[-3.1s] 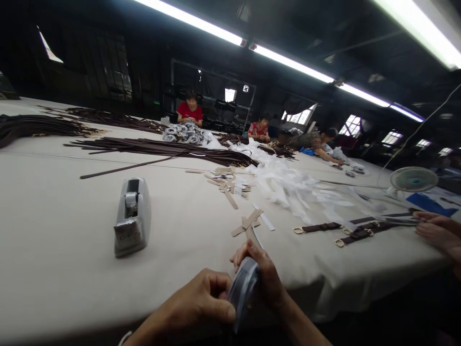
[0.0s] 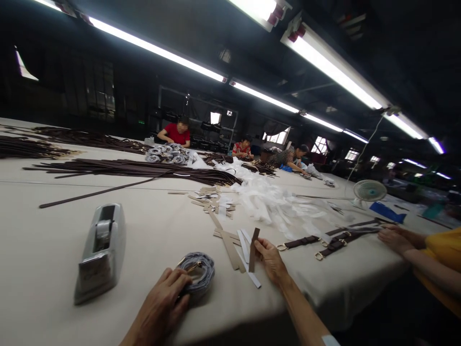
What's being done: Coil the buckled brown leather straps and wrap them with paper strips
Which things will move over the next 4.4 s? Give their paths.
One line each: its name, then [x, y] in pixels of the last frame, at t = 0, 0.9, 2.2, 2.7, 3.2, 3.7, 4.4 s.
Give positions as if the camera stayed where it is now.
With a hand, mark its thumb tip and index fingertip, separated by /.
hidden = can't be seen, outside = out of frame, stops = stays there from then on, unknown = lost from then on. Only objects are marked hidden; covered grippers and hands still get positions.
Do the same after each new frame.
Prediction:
brown buckled strap in translucent sleeve: [195, 273] [205, 268] [199, 275] [205, 283] [208, 281] [207, 271] [205, 279]
brown and white paper strip: [254, 250] [230, 311] [210, 290] [199, 288] [191, 282] [198, 285] [204, 301]
left hand: [184, 292]/[192, 288] [198, 290]/[200, 283] [190, 292]/[193, 287] [196, 298]/[195, 281] [198, 291]/[197, 283] [204, 290]/[204, 288] [195, 305]/[207, 299]
right hand: [255, 241]/[256, 242] [221, 276]/[224, 283] [219, 293]/[214, 292] [212, 295]/[213, 288] [199, 302]/[203, 295] [207, 318]/[199, 318] [218, 287]/[214, 291]

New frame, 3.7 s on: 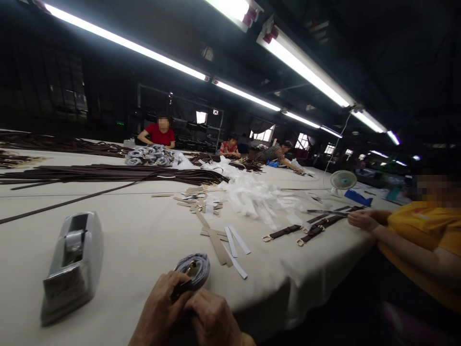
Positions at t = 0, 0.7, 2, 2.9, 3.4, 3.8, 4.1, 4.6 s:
brown buckled strap in translucent sleeve: [192, 272] [190, 280] [193, 283] [202, 304] [195, 336] outside outside outside
brown and white paper strip: [183, 286] [189, 301] [188, 300] [203, 297] [192, 330] outside hidden outside
left hand: [189, 291]/[189, 289] [180, 308]/[192, 299] [186, 307]/[188, 294] [201, 313]/[198, 299] [187, 332]/[194, 313] outside unknown
right hand: [193, 318]/[184, 319] [203, 285]/[199, 290] [196, 289]/[198, 262] [207, 290]/[200, 302] [199, 328]/[187, 329] outside/[106, 317] [63, 270]/[79, 271] [58, 293]/[75, 293]

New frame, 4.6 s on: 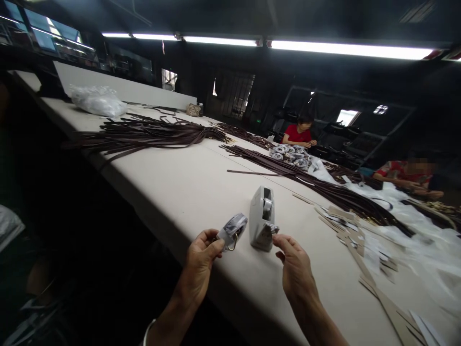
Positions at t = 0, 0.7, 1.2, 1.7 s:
brown buckled strap in translucent sleeve: [233, 232] [301, 276] [384, 327] outside
brown and white paper strip: [224, 237] [289, 285] outside hidden
left hand: [226, 240]/[218, 234] [298, 297]/[280, 282] outside unknown
right hand: [275, 234]/[276, 240] [298, 302]/[295, 308] outside unknown

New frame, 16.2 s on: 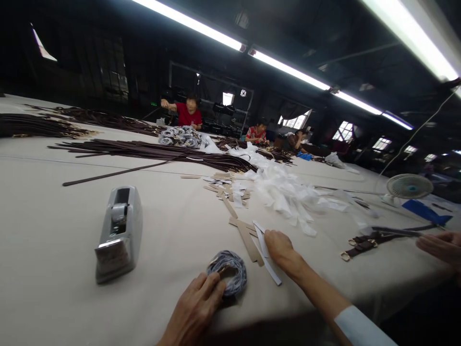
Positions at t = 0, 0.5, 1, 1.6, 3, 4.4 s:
brown buckled strap in translucent sleeve: [227, 274] [227, 274] [227, 274] [223, 275] [256, 301] [253, 308]
brown and white paper strip: [264, 234] [266, 232] [273, 228] [243, 299] [239, 314] [247, 338]
left hand: [215, 295]/[227, 285] [217, 293]/[227, 286] [216, 292]/[226, 288] [212, 285]/[215, 278] [254, 330]/[246, 325] outside/[239, 316]
right hand: [266, 241]/[268, 241] [276, 237]/[277, 240] [278, 235]/[284, 239] [252, 300]/[253, 318] [255, 336]/[248, 315] [245, 332]/[238, 308]

